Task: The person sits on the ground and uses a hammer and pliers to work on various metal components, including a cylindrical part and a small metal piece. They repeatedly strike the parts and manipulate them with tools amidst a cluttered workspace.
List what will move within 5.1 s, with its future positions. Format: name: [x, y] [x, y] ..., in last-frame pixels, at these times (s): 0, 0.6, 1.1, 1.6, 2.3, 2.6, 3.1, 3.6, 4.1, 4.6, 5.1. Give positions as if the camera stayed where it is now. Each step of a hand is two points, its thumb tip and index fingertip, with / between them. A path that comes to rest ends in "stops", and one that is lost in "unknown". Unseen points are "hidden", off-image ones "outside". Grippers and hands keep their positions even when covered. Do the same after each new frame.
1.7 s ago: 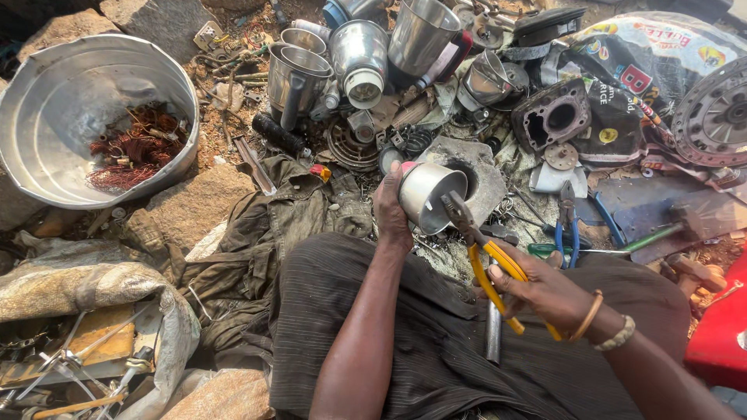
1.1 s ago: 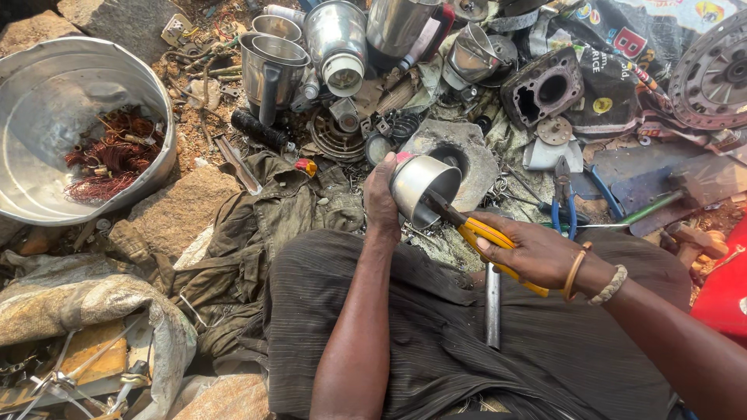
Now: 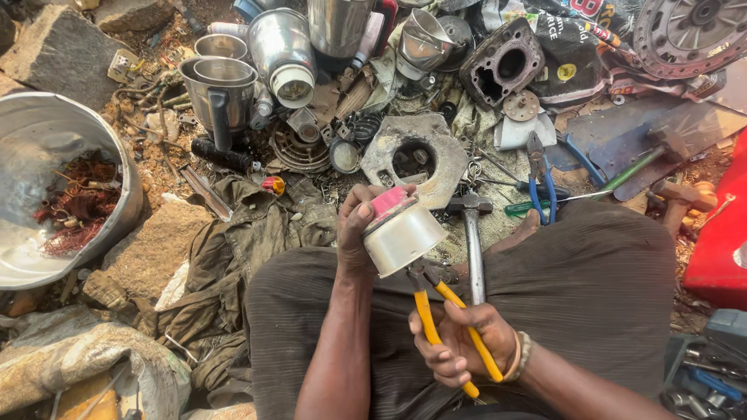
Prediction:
small steel cup: [404, 237] [398, 217] [384, 198] [396, 197] [397, 198] [405, 193] [385, 191] [402, 182] [394, 185] [363, 174] [265, 195]
yellow-handled pliers: [439, 306] [443, 289] [444, 278] [445, 267] stops
pink plastic jar base: [389, 203] [381, 184] [354, 177] [369, 176] [370, 175] [378, 172] [371, 171] [365, 171] [364, 171] [327, 175] [239, 216]
left hand: [365, 206]/[371, 202] [351, 197]/[388, 174] [335, 181]/[363, 165] [352, 178]/[381, 166] [354, 177]/[383, 162] [364, 174]/[390, 162] [370, 165]/[384, 160] [348, 166]/[378, 150] [347, 173]/[373, 159] [317, 179]/[332, 171] [218, 223]/[235, 194]
right hand: [449, 297]/[415, 323] [450, 288]/[427, 296] [409, 232]/[417, 211] [403, 215]/[408, 195] [408, 214]/[403, 190] [419, 209]/[416, 188] [225, 179]/[226, 142] [421, 196]/[418, 178] [401, 207]/[406, 183] [436, 200]/[445, 173] [108, 48]/outside

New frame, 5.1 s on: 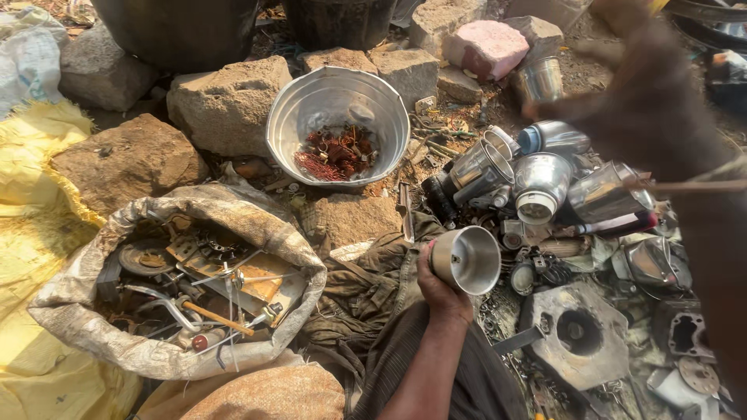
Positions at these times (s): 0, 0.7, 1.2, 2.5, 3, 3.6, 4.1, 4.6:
small steel cup: [466, 259] [597, 382] [612, 399] [619, 413] [589, 410] [627, 368] [620, 371] [621, 376]
pink plastic jar base: [433, 254] [617, 372] outside [612, 419] outside outside [716, 363] [708, 362]
left hand: [421, 247]/[441, 238] [566, 323]/[583, 335] [560, 340]/[576, 353] [270, 273]/[249, 255] [580, 381]/[573, 368] [609, 401]/[607, 327] [608, 404]/[606, 335] [602, 398]/[607, 336]
right hand: [544, 140]/[589, 48] [604, 382]/[604, 368] [622, 405]/[626, 385] outside/[624, 419] outside/[621, 412] outside outside outside

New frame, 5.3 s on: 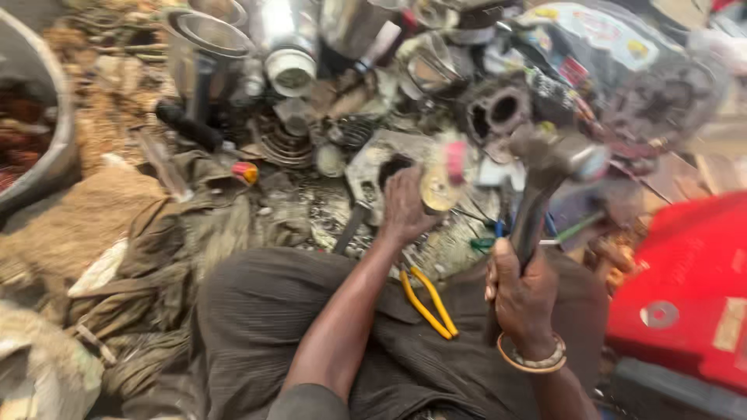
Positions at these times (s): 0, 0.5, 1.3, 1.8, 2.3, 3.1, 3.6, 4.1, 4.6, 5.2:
small steel cup: [437, 189] [433, 189] [433, 189] [433, 189] [433, 189] [378, 183] [417, 207] stops
steel-handled hammer: [531, 216] [469, 281] [454, 266] [451, 254] [446, 271] [442, 273] [443, 272] [439, 274] [453, 269] [453, 269]
pink plastic jar base: [451, 161] [451, 161] [416, 209] hidden hidden hidden hidden hidden hidden hidden
left hand: [447, 224]/[422, 164] [413, 173]/[398, 156] [391, 197]/[377, 199] outside [377, 189]/[366, 185] [339, 168]/[363, 164] [426, 231]/[403, 176] [335, 234]/[323, 220] [299, 194]/[276, 179] [275, 194]/[256, 179]
right hand: [497, 252]/[495, 261] [451, 277]/[450, 276] [438, 261]/[432, 261] [433, 250]/[432, 257] [437, 258]/[432, 260] [428, 265]/[442, 245] [433, 263]/[446, 244] [424, 264]/[440, 245] [525, 261]/[553, 241] [498, 274]/[510, 258]

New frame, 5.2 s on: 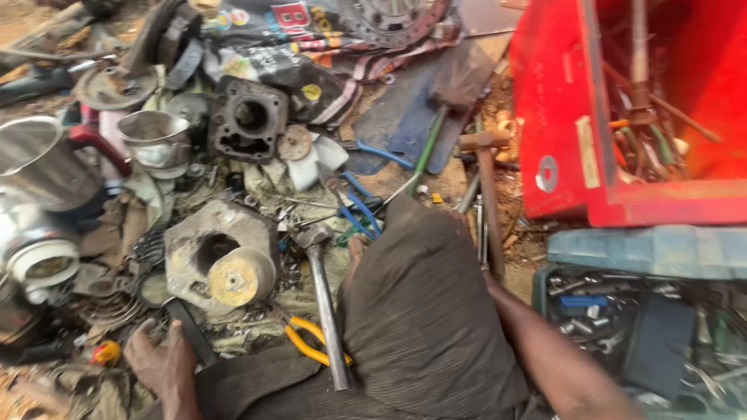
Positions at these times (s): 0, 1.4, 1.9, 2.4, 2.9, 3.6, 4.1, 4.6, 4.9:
rusty metal channel bar: [51, 395] [51, 395] [51, 395] [51, 395] [51, 395] [51, 395] [51, 395] [51, 395] [66, 383]
olive green cloth: [99, 397] [99, 397] [99, 397] [99, 397] [99, 397] outside [134, 405] [124, 406] outside
left hand: [177, 323]/[152, 326] [183, 302]/[172, 304] [232, 289]/[222, 286] [126, 318]/[121, 314] [139, 286]/[118, 284] outside/[154, 411] [68, 401]/[69, 407] [69, 400]/[62, 398] [76, 364]/[62, 393]
right hand: [409, 231]/[413, 205] [352, 209]/[343, 196] [276, 301]/[263, 271] [311, 399]/[297, 377] [361, 354]/[338, 348] [366, 351]/[343, 345] [392, 338]/[374, 329] [392, 341]/[378, 332] [389, 344]/[375, 334]

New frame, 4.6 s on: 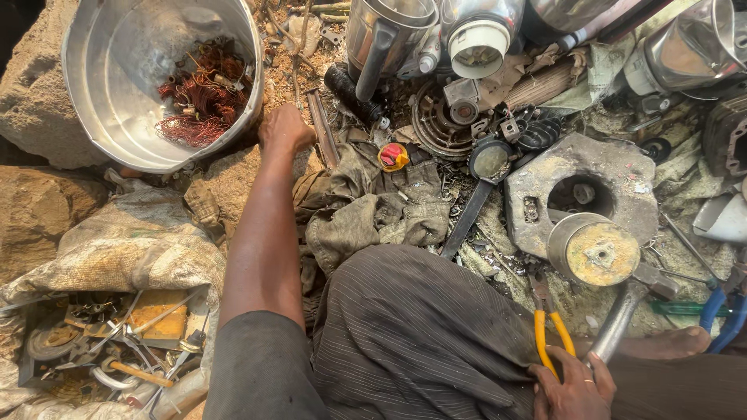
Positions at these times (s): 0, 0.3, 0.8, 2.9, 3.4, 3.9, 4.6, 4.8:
steel-handled hammer: [619, 315] [619, 315] [619, 315] [619, 315] [619, 315] [619, 315] [619, 315] [612, 331]
rusty metal channel bar: [323, 129] [327, 129] [309, 93] [425, 210] stops
olive green cloth: [362, 204] [344, 211] stops
left hand: [298, 133]/[300, 128] [328, 115]/[307, 127] [315, 94]/[307, 98] unknown
right hand: [542, 389]/[534, 366] [541, 390]/[533, 365] [535, 380]/[528, 353] [652, 337]/[653, 322] [640, 330]/[640, 315] [622, 326]/[629, 310] [518, 395]/[515, 365] [532, 393]/[529, 372]

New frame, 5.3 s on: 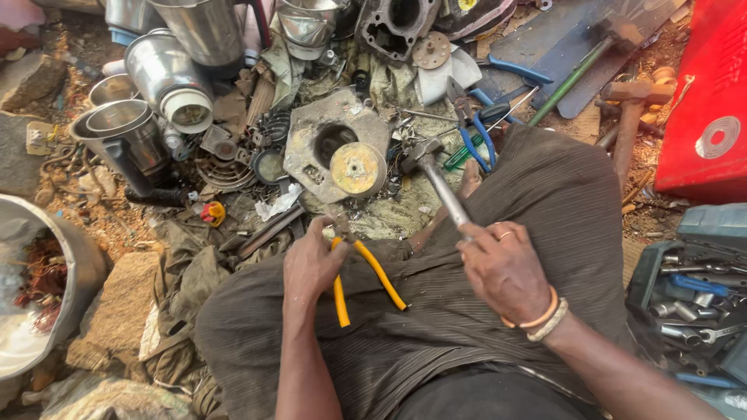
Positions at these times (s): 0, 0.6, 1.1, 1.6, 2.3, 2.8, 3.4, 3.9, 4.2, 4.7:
yellow-handled pliers: [354, 259] [358, 246] [364, 263] [383, 237] [405, 218] [410, 230] [413, 234] [406, 253] [412, 251] [416, 261]
steel-handled hammer: [447, 198] [421, 207] stops
small metal blender blade: hidden hidden [344, 227] [292, 220] [294, 221] [345, 228] [360, 248] [361, 240] [366, 245] [373, 246]
left hand: [344, 247]/[330, 225] [345, 235]/[334, 232] [310, 215]/[336, 210] [270, 213]/[275, 202] [267, 217]/[276, 199] [299, 211]/[334, 210] [313, 222]/[369, 223] [320, 228]/[380, 223] [323, 226]/[385, 222] [331, 229]/[379, 228]
right hand: [463, 258]/[462, 246] [428, 127]/[423, 129] [356, 216]/[361, 206] [364, 230]/[369, 206] [402, 246]/[391, 213] [400, 245]/[389, 211] [415, 237]/[394, 220] [406, 245]/[392, 219] [411, 248]/[407, 227] [406, 259]/[407, 240]

